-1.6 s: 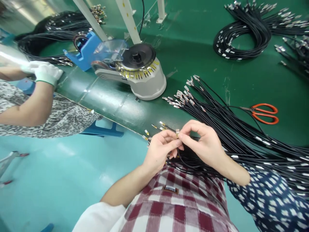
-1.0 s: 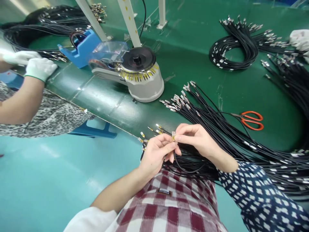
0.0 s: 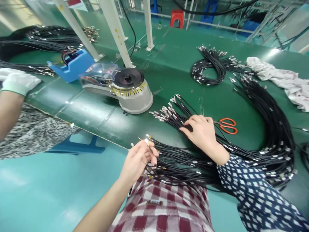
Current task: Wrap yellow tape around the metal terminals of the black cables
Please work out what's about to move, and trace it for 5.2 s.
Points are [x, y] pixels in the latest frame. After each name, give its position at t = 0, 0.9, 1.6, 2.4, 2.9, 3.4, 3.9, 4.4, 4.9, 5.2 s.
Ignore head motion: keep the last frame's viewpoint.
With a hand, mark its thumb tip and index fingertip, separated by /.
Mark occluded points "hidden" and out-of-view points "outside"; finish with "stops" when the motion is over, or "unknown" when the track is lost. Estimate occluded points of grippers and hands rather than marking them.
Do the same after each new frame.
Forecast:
black cable with metal terminal: hidden [180, 124] [174, 167] [174, 167] [174, 167] [172, 164] [170, 162] [170, 160] [172, 161] [172, 165]
piece of yellow tape: hidden hidden [178, 145] [173, 151] [172, 150] [170, 148] [171, 146] [169, 146] [170, 145] [170, 148]
left hand: [149, 143]/[153, 147] [161, 140]/[159, 145] [175, 152]/[175, 153] [175, 155]/[175, 147] [175, 154]/[173, 147] [171, 147]/[171, 149] [172, 150]/[168, 147] [171, 149]/[168, 151] [173, 150]/[169, 149] [174, 152]/[168, 154]
right hand: [183, 126]/[187, 125] [174, 122]/[174, 125] [181, 145]/[181, 140] [175, 152]/[178, 144] [173, 149]/[178, 145] [171, 148]/[178, 145] [174, 147]/[179, 141] [171, 144]/[179, 140] [171, 143]/[187, 142] [173, 147]/[182, 140]

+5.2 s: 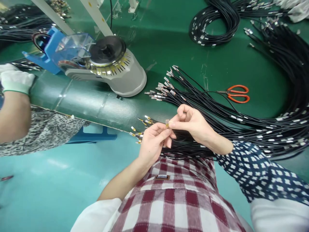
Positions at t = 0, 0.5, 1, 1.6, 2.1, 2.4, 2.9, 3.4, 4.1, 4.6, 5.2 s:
black cable with metal terminal: hidden hidden hidden hidden [172, 113] [165, 147] [164, 155] [166, 156] [162, 150] [160, 143] [161, 143]
piece of yellow tape: hidden hidden hidden hidden hidden hidden hidden hidden hidden [128, 57] [125, 51]
left hand: [173, 129]/[168, 132] [173, 130]/[172, 134] [168, 127]/[168, 131] [158, 129]/[158, 134] [146, 111]/[150, 106] [154, 122]/[160, 126] [160, 127]/[164, 130] [160, 127]/[164, 132] [152, 120]/[158, 125] stops
right hand: [170, 124]/[181, 115] [168, 125]/[174, 116] [171, 120]/[176, 119] [182, 106]/[185, 105] [179, 124]/[185, 126] [172, 145]/[180, 147] [154, 121]/[157, 122] [158, 123]/[160, 125] [155, 100]/[159, 107] [122, 44]/[131, 59] [122, 52]/[128, 52]

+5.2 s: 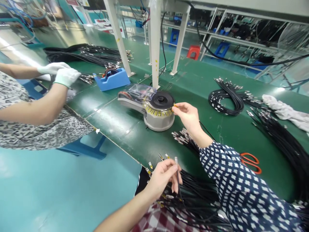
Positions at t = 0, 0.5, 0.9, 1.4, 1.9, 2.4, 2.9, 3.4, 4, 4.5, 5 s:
black cable with metal terminal: [182, 197] [186, 208] [191, 220] [195, 221] [194, 222] [195, 221] [196, 223] [196, 217] [209, 223] hidden hidden
piece of yellow tape: [174, 106] [187, 152] [188, 175] [187, 177] [187, 175] [185, 172] [187, 175] [188, 176] [192, 191] hidden hidden
left hand: [179, 164]/[179, 171] [182, 169]/[179, 161] [189, 180]/[185, 167] [190, 182]/[188, 170] [189, 176]/[189, 170] [187, 176]/[183, 177] [190, 178]/[187, 180] [191, 181]/[186, 181] [196, 196]/[192, 199] [181, 176]/[180, 176] [217, 179]/[217, 178]
right hand: [173, 107]/[174, 106] [188, 154]/[188, 153] [189, 176]/[189, 177] [189, 176]/[190, 180] [188, 176]/[191, 180] [195, 166]/[188, 169] [189, 172]/[189, 176] [190, 175]/[192, 180] [198, 183]/[193, 184] [211, 163]/[211, 165] [231, 180]/[228, 175]

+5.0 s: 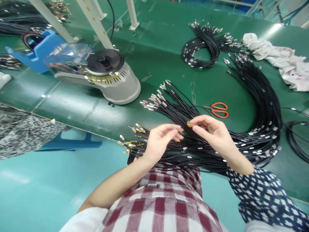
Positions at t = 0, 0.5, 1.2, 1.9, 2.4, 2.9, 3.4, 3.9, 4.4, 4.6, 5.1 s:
black cable with metal terminal: [183, 136] [178, 152] [176, 150] [177, 151] [177, 151] [177, 151] [177, 151] [177, 151] [177, 151] [177, 151] [174, 146]
piece of yellow tape: [190, 125] [179, 138] [180, 133] [178, 141] [177, 141] [178, 141] [177, 141] [177, 141] [177, 141] [176, 141] [176, 135]
left hand: [178, 130]/[180, 129] [180, 144]/[181, 131] [178, 143]/[179, 129] [179, 144]/[180, 130] [179, 144]/[180, 130] [180, 144]/[181, 131] [179, 144]/[180, 131] [180, 144]/[181, 131] [180, 144]/[180, 130] [180, 145]/[180, 131] [172, 136]/[177, 127]
right hand: [191, 127]/[190, 124] [181, 138]/[180, 141] [182, 133]/[181, 135] [179, 141]/[185, 133] [180, 141]/[185, 134] [181, 141]/[185, 135] [180, 140]/[183, 136] [180, 139]/[183, 136] [181, 139]/[183, 136] [181, 139]/[183, 136] [183, 129]/[185, 129]

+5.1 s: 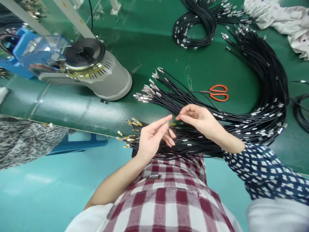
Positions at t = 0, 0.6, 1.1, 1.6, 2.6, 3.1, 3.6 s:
black cable with metal terminal: [171, 135] [171, 135] [172, 137] [173, 136] [173, 138] [175, 138] [179, 128]
piece of yellow tape: [172, 124] [169, 124] [168, 125] [168, 125] [166, 126] [163, 127] hidden
left hand: [168, 125]/[172, 116] [173, 129]/[167, 129] [172, 127]/[169, 130] [171, 127]/[170, 131] [173, 130]/[171, 133] [169, 129]/[171, 132] [163, 120]/[165, 121]
right hand: [178, 117]/[181, 117] [172, 123]/[173, 127] [169, 124]/[171, 127] [169, 124]/[171, 127] [168, 128]/[167, 127] [173, 116]/[171, 119] [194, 130]/[188, 130]

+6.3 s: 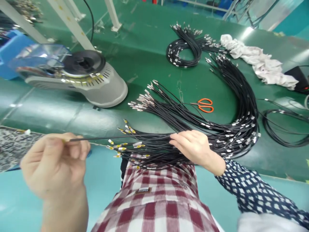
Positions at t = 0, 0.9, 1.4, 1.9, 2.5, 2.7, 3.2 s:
black cable with metal terminal: [126, 137] [126, 140] [92, 148] [96, 144] [96, 147] [97, 146] [101, 145]
right hand: [177, 142]/[174, 140] [172, 140]/[175, 140] [83, 139]/[94, 147] [90, 139]/[97, 150] [89, 137]/[100, 147] [91, 137]/[102, 146] [94, 136]/[106, 145]

